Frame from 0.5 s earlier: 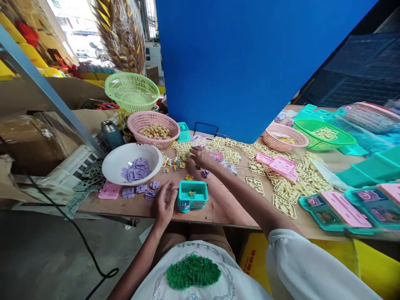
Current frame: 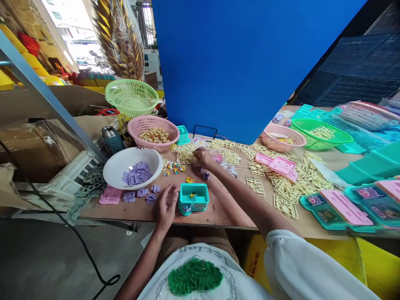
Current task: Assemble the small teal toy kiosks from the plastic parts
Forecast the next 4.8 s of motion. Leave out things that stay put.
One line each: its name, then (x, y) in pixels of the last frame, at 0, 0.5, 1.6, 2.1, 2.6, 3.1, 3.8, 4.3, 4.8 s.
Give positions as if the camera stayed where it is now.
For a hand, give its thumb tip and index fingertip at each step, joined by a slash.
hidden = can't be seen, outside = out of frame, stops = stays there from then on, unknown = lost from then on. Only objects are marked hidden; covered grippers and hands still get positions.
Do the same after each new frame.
cream plastic parts frame: (188, 156) (196, 155) (173, 193) (187, 193) (190, 193) (189, 192) (190, 192) (174, 191) (160, 193)
cream plastic parts frame: hidden hidden hidden (272, 163) (206, 188) (192, 194) (193, 193) (177, 194) (168, 206)
left hand: (176, 192)/(175, 184) (174, 193)/(174, 187) (163, 180)/(174, 177) (174, 178)/(190, 178) (175, 180)/(191, 176) (175, 182)/(189, 175) (174, 180)/(192, 176) (173, 179)/(178, 177) (170, 190)/(167, 182)
right hand: (195, 155)/(194, 160) (203, 153)/(200, 157) (265, 166)/(259, 168) (268, 159)/(268, 165) (218, 189)/(217, 189) (200, 196)/(202, 195) (201, 194)/(202, 194) (223, 161)/(222, 169) unknown

